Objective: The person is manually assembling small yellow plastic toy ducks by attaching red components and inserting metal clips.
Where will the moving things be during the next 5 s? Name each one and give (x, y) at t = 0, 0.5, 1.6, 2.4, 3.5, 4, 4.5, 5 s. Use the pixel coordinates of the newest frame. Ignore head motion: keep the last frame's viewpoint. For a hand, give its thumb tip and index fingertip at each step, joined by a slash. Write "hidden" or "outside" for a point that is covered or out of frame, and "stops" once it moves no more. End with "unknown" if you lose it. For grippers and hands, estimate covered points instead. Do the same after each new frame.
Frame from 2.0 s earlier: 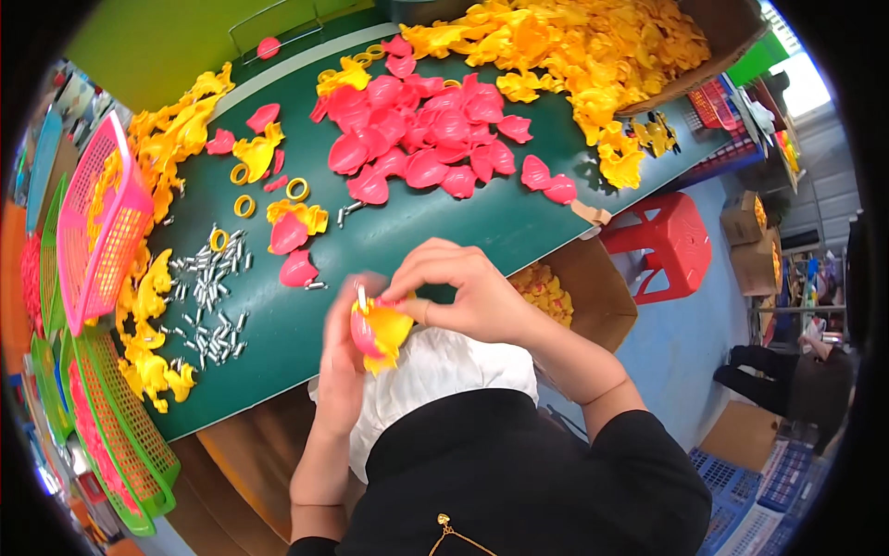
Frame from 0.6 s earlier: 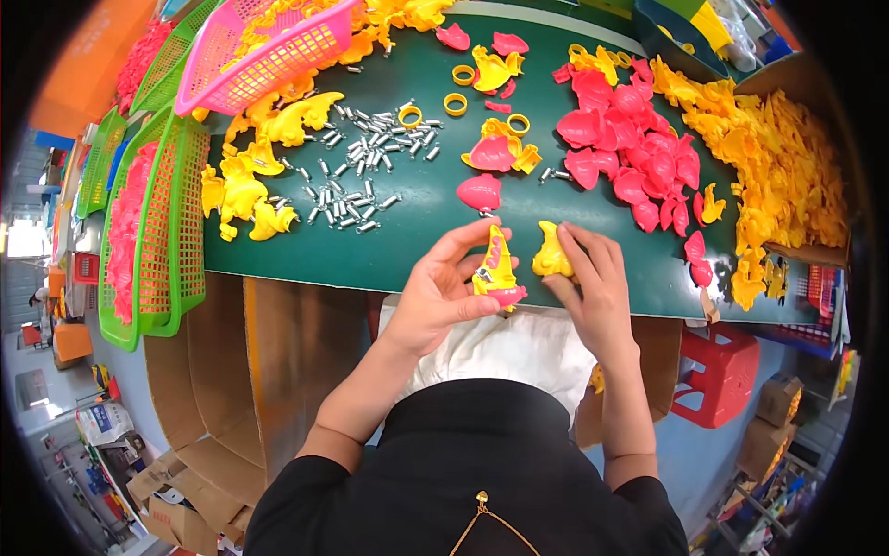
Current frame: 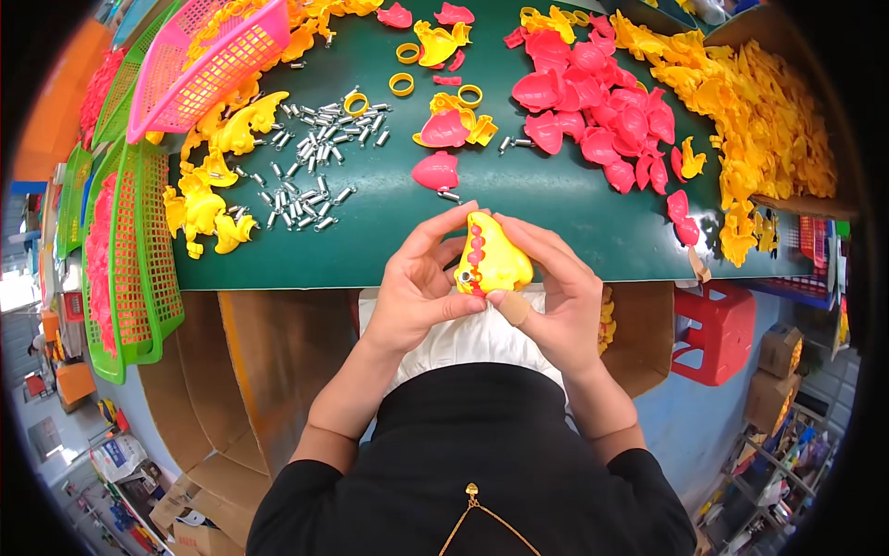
yellow toy half with pink belly: (475, 259) (475, 264) (571, 140) (546, 231) (593, 289) hidden hidden hidden
yellow toy half shell: (506, 256) (494, 257) (577, 136) (547, 217) (596, 285) hidden hidden hidden
yellow toy half shell: (439, 42) (439, 42) (439, 42) (439, 42) (439, 42) (430, 18) (487, 223) (492, 223)
small pink plastic insert: hidden hidden hidden hidden hidden hidden (481, 100) (536, 212)
left hand: (489, 311)/(468, 202) (470, 291)/(454, 203) (491, 101)/(476, 86) (508, 245)/(511, 212) (432, 162)/(437, 150) (415, 36)/(412, 25) (469, 265)/(487, 243) (487, 267)/(500, 235)
right hand: (488, 296)/(501, 224) (476, 315)/(484, 236) (573, 151)/(581, 109) (538, 255)/(541, 191) (579, 304)/(590, 268) (524, 128)/(518, 116) (501, 100)/(498, 94) (552, 226)/(546, 209)

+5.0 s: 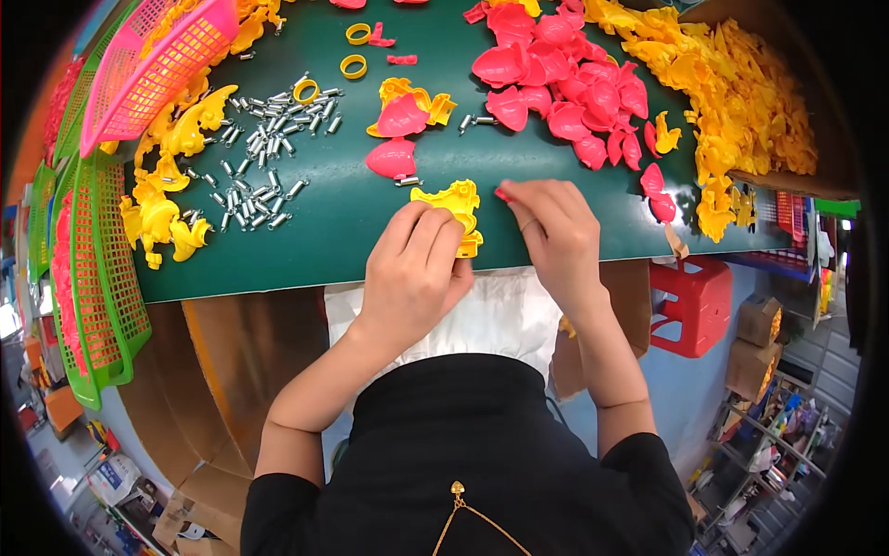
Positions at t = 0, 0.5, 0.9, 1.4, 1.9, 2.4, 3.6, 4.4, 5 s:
yellow toy half shell: (454, 208) (446, 207) (540, 186) (624, 166) stops
small pink plastic insert: (501, 193) (452, 195) (576, 186) (514, 177) (523, 165) (512, 160) (462, 234) (470, 246) (468, 244)
yellow toy half with metal pin: hidden hidden hidden hidden hidden (461, 206) (433, 212) (440, 215) (444, 219)
yellow toy body piece: hidden hidden hidden outside (337, 9) outside stops
pink belly piece: (392, 157) (392, 157) (392, 157) (392, 157) (392, 157) (392, 157) (402, 128) (454, 198) (454, 203)
left hand: (452, 254)/(464, 220) (444, 263)/(464, 230) (526, 258)/(548, 208) (308, 8)/outside (293, 8)/(307, 9) (432, 253)/(455, 227) (454, 262)/(445, 227) (465, 267)/(458, 235) (463, 275)/(447, 234)
right hand: (520, 207)/(512, 190) (476, 201)/(468, 188) (568, 208)/(576, 186) (526, 193)/(526, 179) (534, 180)/(533, 165) (530, 170)/(525, 158) (423, 142)/(422, 120) (465, 199)/(464, 181) (480, 216)/(467, 188)

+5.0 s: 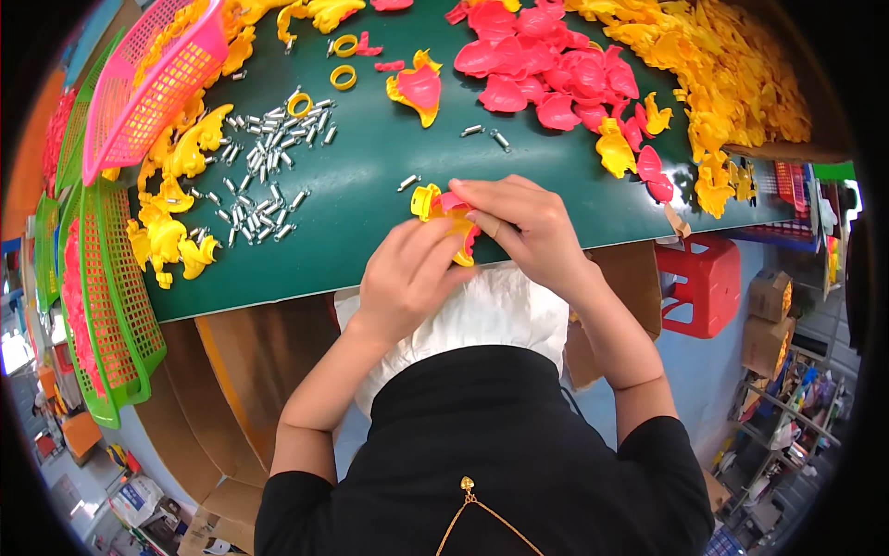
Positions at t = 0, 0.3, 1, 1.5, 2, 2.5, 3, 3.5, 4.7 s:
yellow toy half shell: (614, 147) (614, 147) (574, 189) (521, 233) (501, 248) (471, 223) (369, 131) (324, 67) (412, 144)
small pink plastic insert: (469, 242) (511, 307) hidden hidden hidden hidden hidden hidden hidden
yellow toy half with metal pin: (444, 220) (475, 310) (464, 249) (469, 243) (470, 251) (460, 255) (367, 126) (325, 63) (388, 139)
pink belly piece: (451, 203) (455, 290) (455, 262) (482, 276) (494, 280) (467, 243) hidden hidden hidden
left hand: (468, 273)/(448, 234) (405, 249)/(498, 282) (441, 273)/(471, 197) (476, 291)/(465, 190) (476, 289)/(469, 201) (456, 283)/(438, 197) (356, 196)/(316, 142) (327, 170)/(313, 145) (374, 138)/(359, 118)
right hand: (479, 214)/(464, 188) (491, 284)/(471, 261) (583, 219)/(597, 193) (508, 279)/(506, 201) (480, 307)/(477, 218) (477, 280)/(478, 213) (398, 170)/(378, 80) (352, 89)/(325, 46) (419, 150)/(402, 122)

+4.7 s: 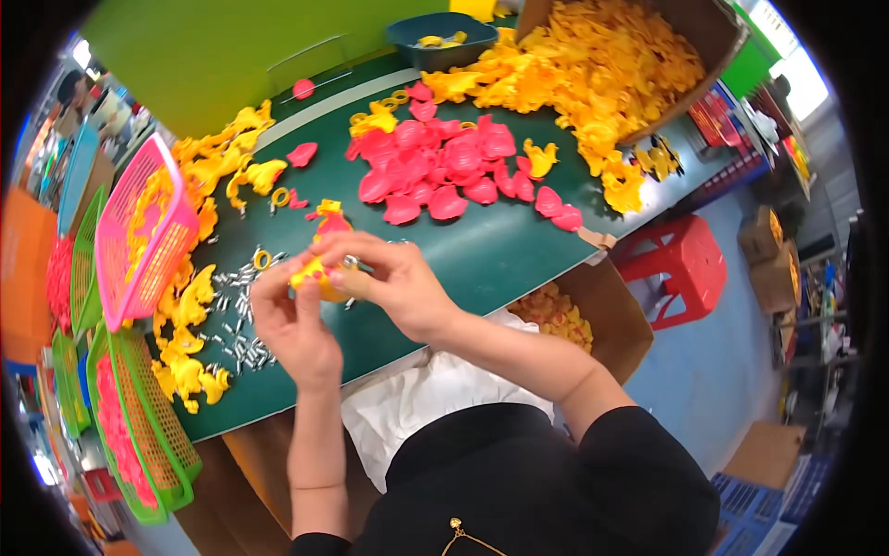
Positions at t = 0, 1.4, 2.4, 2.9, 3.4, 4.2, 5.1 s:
pile of pink belly pieces: (438, 164) (408, 159) (366, 210) stops
heap of yellow toy shells: (590, 69) (590, 69) (577, 76) (549, 89) (546, 97) stops
pink belly piece: (303, 89) (303, 89) (303, 89) (309, 80) (316, 71) hidden hidden
pink belly piece: hidden hidden hidden hidden hidden (388, 143) (361, 290)
yellow toy half with metal pin: (192, 297) (192, 297) hidden hidden hidden (199, 291) (209, 257)
left hand: (310, 275)/(298, 263) (439, 207)/(443, 181) (317, 128)/(322, 125) (315, 88)/(298, 80) (323, 59)/(311, 65) (194, 316)/(192, 308) (198, 264)/(196, 252)
right hand: (337, 276)/(322, 260) (493, 114)/(490, 106) (588, 54)/(601, 57) (533, 87)/(527, 79) (515, 75)/(516, 66) (390, 143)/(394, 137) (368, 291)/(356, 280)

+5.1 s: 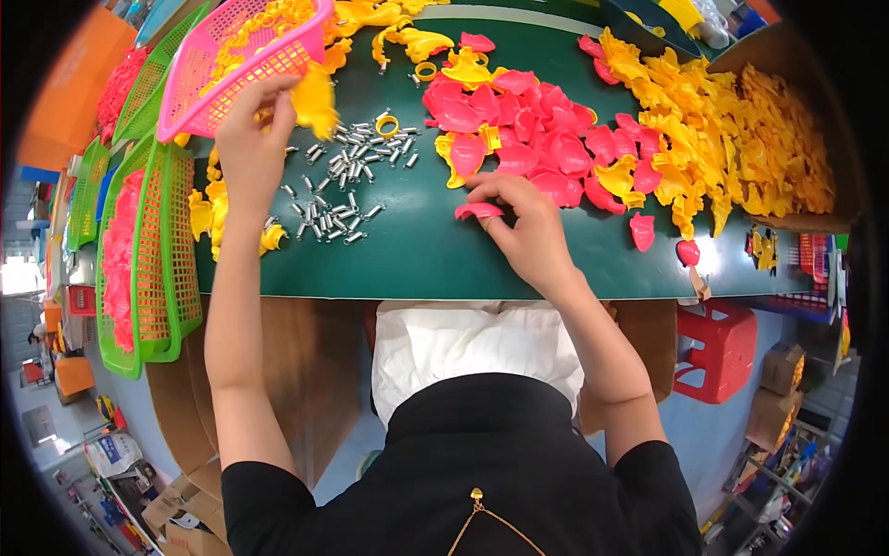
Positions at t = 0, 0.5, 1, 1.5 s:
pink belly piece: (479, 211) (517, 227) (531, 225) (460, 242)
yellow toy half with metal pin: (314, 100) (470, 217) (458, 245) (449, 268)
left hand: (298, 101)/(302, 87) (472, 271)/(485, 243) (450, 279)/(464, 255) (456, 294)/(464, 280)
right hand: (485, 215)/(479, 198) (521, 227)/(528, 219) (532, 225)/(539, 216) (468, 241)/(466, 225)

